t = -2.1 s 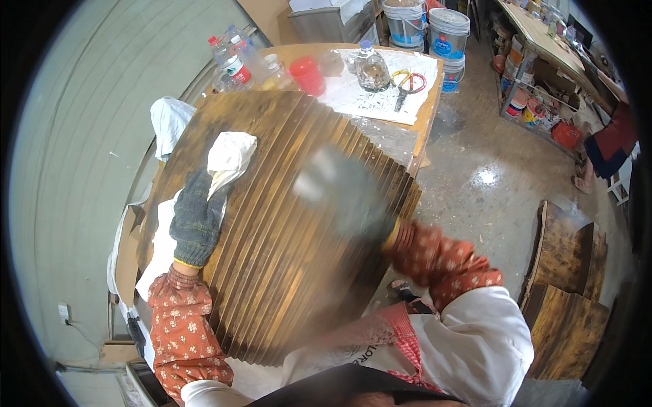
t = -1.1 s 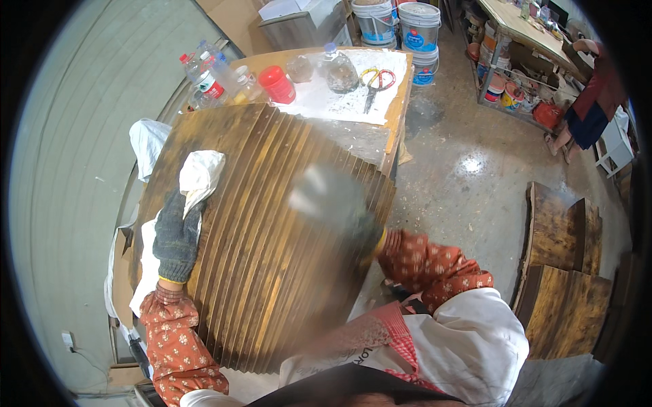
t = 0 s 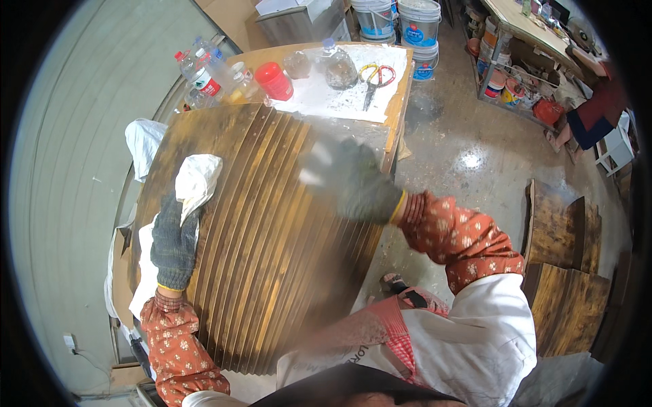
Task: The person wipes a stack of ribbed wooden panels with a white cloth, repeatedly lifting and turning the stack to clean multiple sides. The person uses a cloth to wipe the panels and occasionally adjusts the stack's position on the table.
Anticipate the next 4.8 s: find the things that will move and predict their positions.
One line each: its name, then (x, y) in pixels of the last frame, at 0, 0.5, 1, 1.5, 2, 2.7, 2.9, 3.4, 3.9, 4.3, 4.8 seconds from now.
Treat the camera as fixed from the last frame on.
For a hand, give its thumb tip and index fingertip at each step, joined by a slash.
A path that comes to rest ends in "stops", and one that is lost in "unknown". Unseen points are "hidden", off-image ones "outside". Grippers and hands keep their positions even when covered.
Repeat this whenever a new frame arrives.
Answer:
white cloth: (186, 206) (187, 207) (186, 207) (183, 213) (155, 287) (164, 284) (165, 284) (152, 273) (192, 194) (139, 255) (139, 255)
white sanding sponge block: (319, 165) (332, 139) (341, 167) (346, 159) (342, 147) (236, 297) (261, 228) (286, 230) (340, 174) (224, 239) (180, 327)
left hand: (187, 218)/(178, 199) (190, 219)/(177, 197) (189, 219)/(178, 199) (188, 220)/(174, 199) (163, 303)/(148, 289) (173, 294)/(156, 279) (176, 293)/(157, 278) (156, 284)/(145, 266) (168, 169)/(155, 159) (212, 295)/(166, 232) (194, 377)/(133, 300)
right hand: (315, 168)/(314, 149) (327, 158)/(321, 126) (339, 175)/(332, 142) (343, 178)/(338, 148) (337, 165)/(334, 130) (245, 312)/(227, 298) (261, 245)/(248, 217) (293, 242)/(274, 210) (351, 184)/(323, 135) (235, 277)/(198, 240) (207, 330)/(180, 322)

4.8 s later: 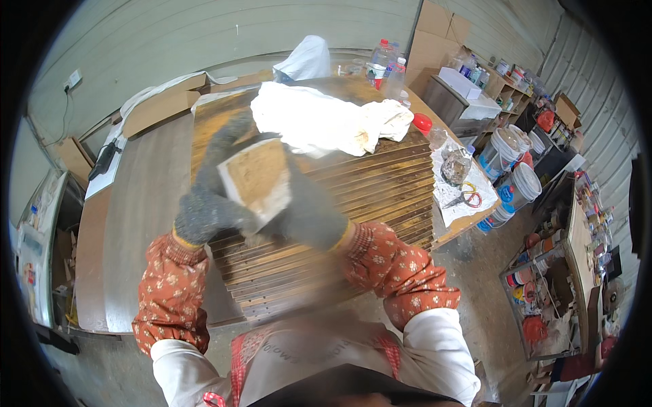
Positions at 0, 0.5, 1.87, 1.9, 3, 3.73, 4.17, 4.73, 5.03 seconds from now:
white cloth: (324, 120) (332, 116) (353, 100) (354, 100) (351, 98) (348, 98) (348, 99) stops
white sanding sponge block: (257, 182) (279, 195) (338, 211) (324, 213) (309, 211) (190, 268) (185, 260) (195, 208) (237, 177)
left hand: (251, 222)/(245, 123) (301, 214)/(267, 166) (351, 215)/(333, 194) (341, 219)/(319, 198) (325, 214)/(310, 194) (206, 247)/(176, 252) (206, 238)/(173, 234) (218, 201)/(185, 190) (244, 182)/(212, 164)
right hand: (258, 209)/(243, 179) (339, 129)/(330, 110) (362, 106)/(350, 98) (363, 106)/(350, 99) (364, 106)/(351, 99) (365, 109)/(350, 101) (364, 111)/(349, 101) stops

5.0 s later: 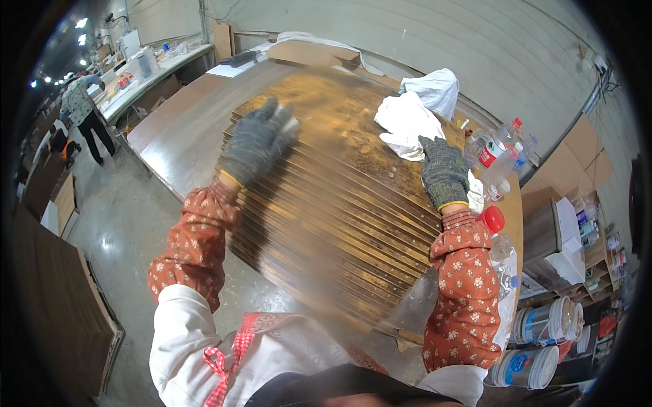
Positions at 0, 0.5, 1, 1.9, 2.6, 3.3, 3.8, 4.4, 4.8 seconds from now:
white cloth: (417, 132) (414, 132) (415, 132) (433, 278) stops
white sanding sponge block: (282, 123) (235, 91) (225, 95) (348, 163) (417, 232) (412, 194) (242, 122) (230, 124) (418, 207)
left hand: (282, 129)/(273, 102) (230, 99)/(231, 84) (227, 95)/(226, 84) (354, 181)/(341, 123) (395, 280)/(410, 244) (268, 89)/(275, 75) (274, 96)/(291, 90) (268, 110)/(279, 100) (279, 104)/(290, 96)
right hand: (429, 155)/(423, 140) (430, 156)/(424, 140) (430, 152)/(427, 139) (451, 254)/(465, 240) (406, 249)/(422, 228) (399, 207)/(415, 173) (242, 143)/(241, 116) (223, 144)/(223, 122) (403, 197)/(433, 187)

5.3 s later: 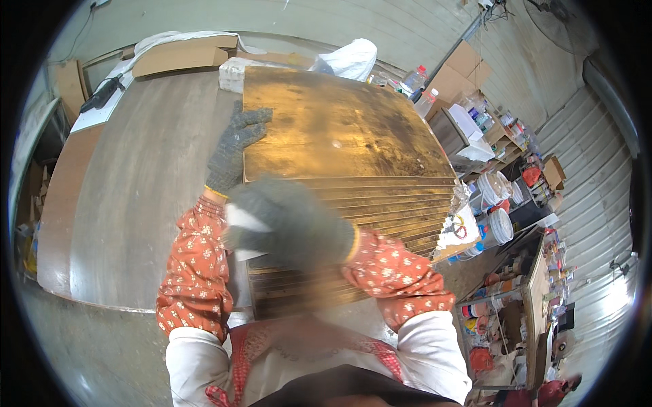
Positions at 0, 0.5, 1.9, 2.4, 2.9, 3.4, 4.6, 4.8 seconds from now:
white sanding sponge block: (248, 228) (396, 189) (393, 198) (426, 206) (245, 221) (417, 202) (411, 213) (461, 209)
left hand: (254, 130)/(266, 120) (249, 132)/(262, 119) (245, 147)/(253, 131) (243, 153)/(244, 129) (251, 166)/(259, 143) (228, 161)/(230, 135) (244, 161)/(233, 133) (233, 160)/(229, 133)
right hand: (268, 247)/(246, 232) (387, 211)/(385, 183) (390, 221)/(389, 192) (418, 226)/(420, 201) (256, 238)/(245, 220) (407, 217)/(415, 193) (405, 229)/(408, 207) (448, 210)/(462, 196)

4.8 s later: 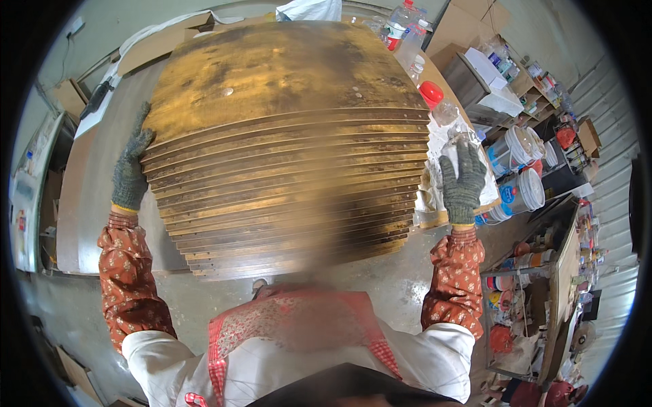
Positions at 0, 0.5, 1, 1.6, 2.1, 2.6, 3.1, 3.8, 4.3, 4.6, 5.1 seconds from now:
white sanding sponge block: (455, 158) (346, 163) (397, 122) (318, 172) (252, 184) (186, 214) (441, 189) (213, 231) (353, 219) (171, 241) (429, 206)
left hand: (146, 133)/(151, 109) (145, 133)/(148, 108) (142, 131)/(146, 108) (150, 132)/(157, 104) (162, 137)/(168, 110) (158, 137)/(163, 108) (142, 142)/(151, 122) (145, 145)/(152, 129) (150, 150)/(145, 121) (150, 157)/(151, 130) (161, 194)/(162, 170)
right hand: (436, 158)/(455, 139) (340, 181)/(347, 146) (399, 131)/(417, 108) (317, 195)/(299, 167) (257, 207)/(238, 189) (205, 223)/(189, 213) (413, 192)/(424, 167) (224, 245)/(210, 227) (347, 238)/(342, 214) (191, 253)/(180, 234) (406, 215)/(418, 189)

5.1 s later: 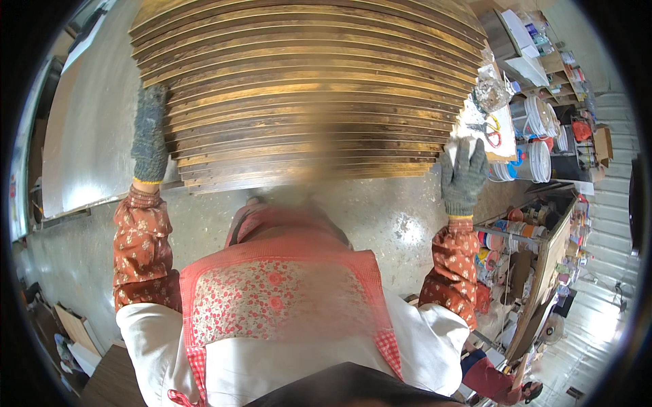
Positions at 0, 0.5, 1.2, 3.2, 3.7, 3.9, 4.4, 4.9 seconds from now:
white cloth: hidden hidden (442, 115) (461, 106) (415, 38) (354, 36) (266, 37) (118, 94)
white sanding sponge block: (461, 155) (466, 173) (470, 193) (526, 112) hidden hidden hidden hidden
left hand: (159, 119)/(161, 91) (167, 143)/(165, 117) (161, 155)/(144, 143) (508, 149)/(488, 104) (473, 94)/(481, 63) (424, 65)/(416, 35) (348, 48)/(310, 19) (154, 80)/(124, 73)
right hand: (435, 158)/(455, 135) (193, 187)/(181, 169) (456, 187)/(479, 185) (504, 150)/(514, 124) (487, 26)/outside outside (433, 3)/outside (434, 10)/outside

